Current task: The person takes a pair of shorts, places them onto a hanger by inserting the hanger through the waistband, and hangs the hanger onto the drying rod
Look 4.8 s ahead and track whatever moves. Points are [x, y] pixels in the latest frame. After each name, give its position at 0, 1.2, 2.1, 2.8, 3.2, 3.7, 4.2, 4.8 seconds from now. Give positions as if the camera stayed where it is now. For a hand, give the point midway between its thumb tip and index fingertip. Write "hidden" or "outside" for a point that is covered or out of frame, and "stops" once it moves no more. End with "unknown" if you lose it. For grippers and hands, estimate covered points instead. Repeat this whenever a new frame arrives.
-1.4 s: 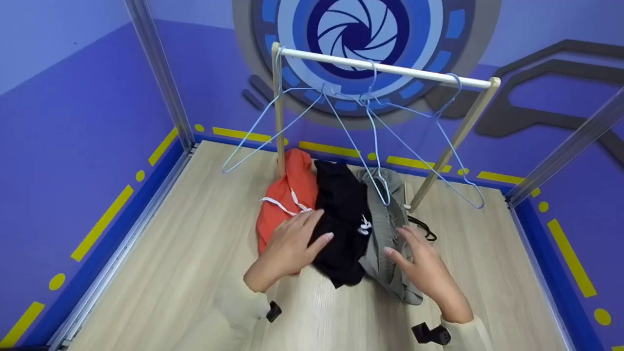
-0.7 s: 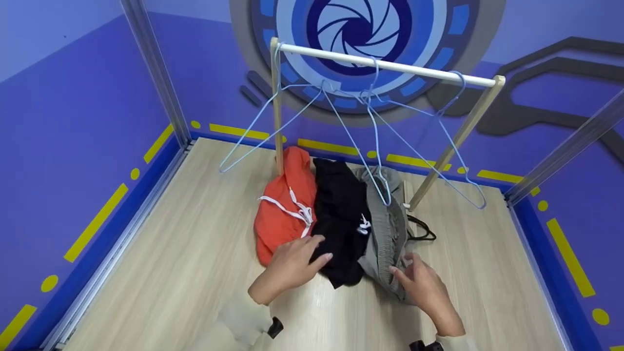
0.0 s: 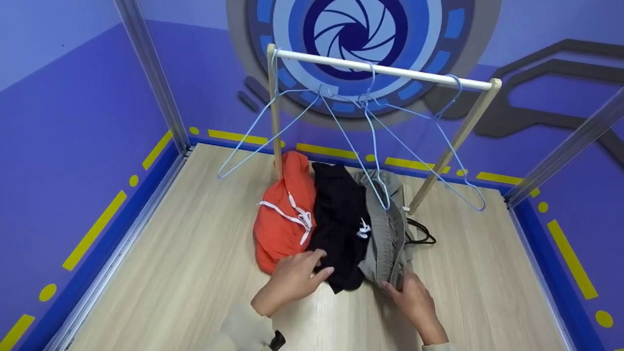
grey shorts: [386, 237] [386, 237] [382, 238] [381, 244] [378, 245] [373, 247] stops
left hand: [333, 265] [339, 277] [351, 288] [351, 290] [352, 287] [354, 287] [354, 289] [352, 293]
right hand: [395, 278] [400, 282] [381, 283] [368, 291] [365, 295] [362, 300] [361, 297] [365, 300]

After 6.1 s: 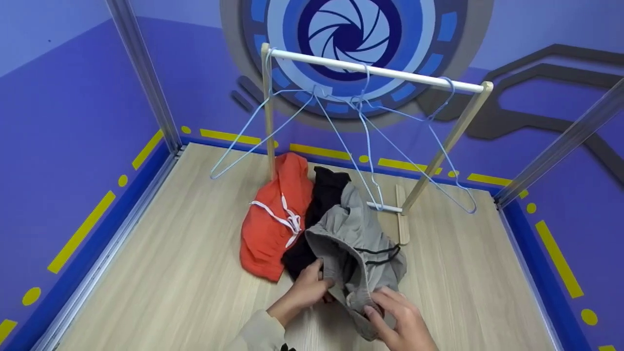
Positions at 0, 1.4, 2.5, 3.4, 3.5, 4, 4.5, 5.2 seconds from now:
grey shorts: [358, 257] [354, 267] [362, 273] [365, 277] [364, 277] [357, 279] [355, 280] [351, 279]
left hand: [334, 273] [337, 262] [358, 290] [340, 285] [337, 283] [337, 276] [339, 261] [344, 248]
right hand: [368, 310] [375, 302] [382, 280] [406, 264] [405, 262] [392, 260] [383, 261] [374, 265]

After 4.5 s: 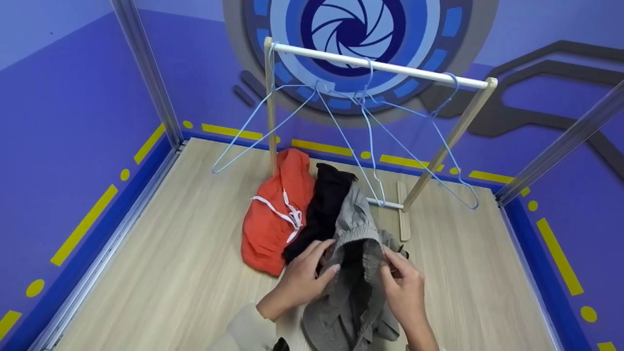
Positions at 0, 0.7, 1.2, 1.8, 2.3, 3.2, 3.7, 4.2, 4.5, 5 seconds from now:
grey shorts: [356, 275] [352, 274] [350, 273] [350, 269] [350, 266] [348, 263] [350, 265] [350, 262] [352, 260] [362, 259]
left hand: [340, 256] [346, 243] [340, 244] [336, 240] [328, 237] [303, 229] [304, 230] [302, 229] [299, 228] [298, 225]
right hand: [384, 257] [375, 261] [368, 266] [361, 283] [379, 282] [416, 290] [377, 309] [392, 305] [414, 290] [448, 263]

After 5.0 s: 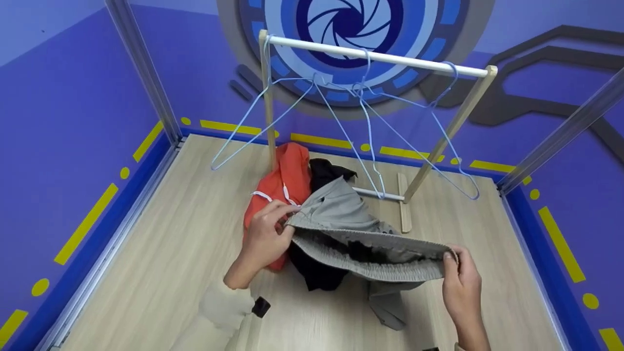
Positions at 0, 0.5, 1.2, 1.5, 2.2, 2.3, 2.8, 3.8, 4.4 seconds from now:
left hand: [298, 219] [291, 208] [289, 218] [289, 224] [282, 222] [282, 223] [291, 222] [302, 230] [304, 231]
right hand: [448, 254] [458, 236] [433, 234] [424, 239] [427, 239] [426, 240] [417, 242] [399, 257] [401, 256]

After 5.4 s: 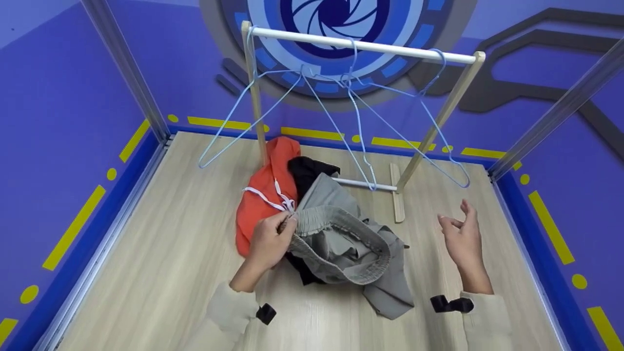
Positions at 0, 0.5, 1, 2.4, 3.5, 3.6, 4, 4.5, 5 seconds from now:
right hand: [455, 210] [462, 202] [463, 195] [453, 194] [441, 188] [440, 186] [437, 182] [434, 180] [434, 176]

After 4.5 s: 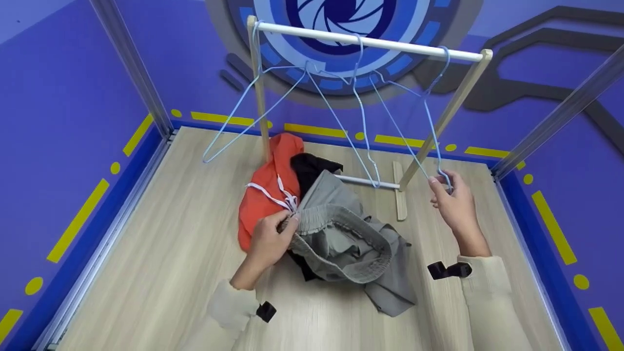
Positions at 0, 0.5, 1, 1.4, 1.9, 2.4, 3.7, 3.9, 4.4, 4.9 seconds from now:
light blue wire hanger: [414, 118] [413, 118] [412, 117] [413, 116] [423, 111] [427, 112] [433, 128] [434, 130] [433, 133] [432, 138]
right hand: [437, 178] [438, 175] [440, 175] [442, 174] [448, 175] [451, 177] [458, 195] [459, 197] [459, 201] [459, 205]

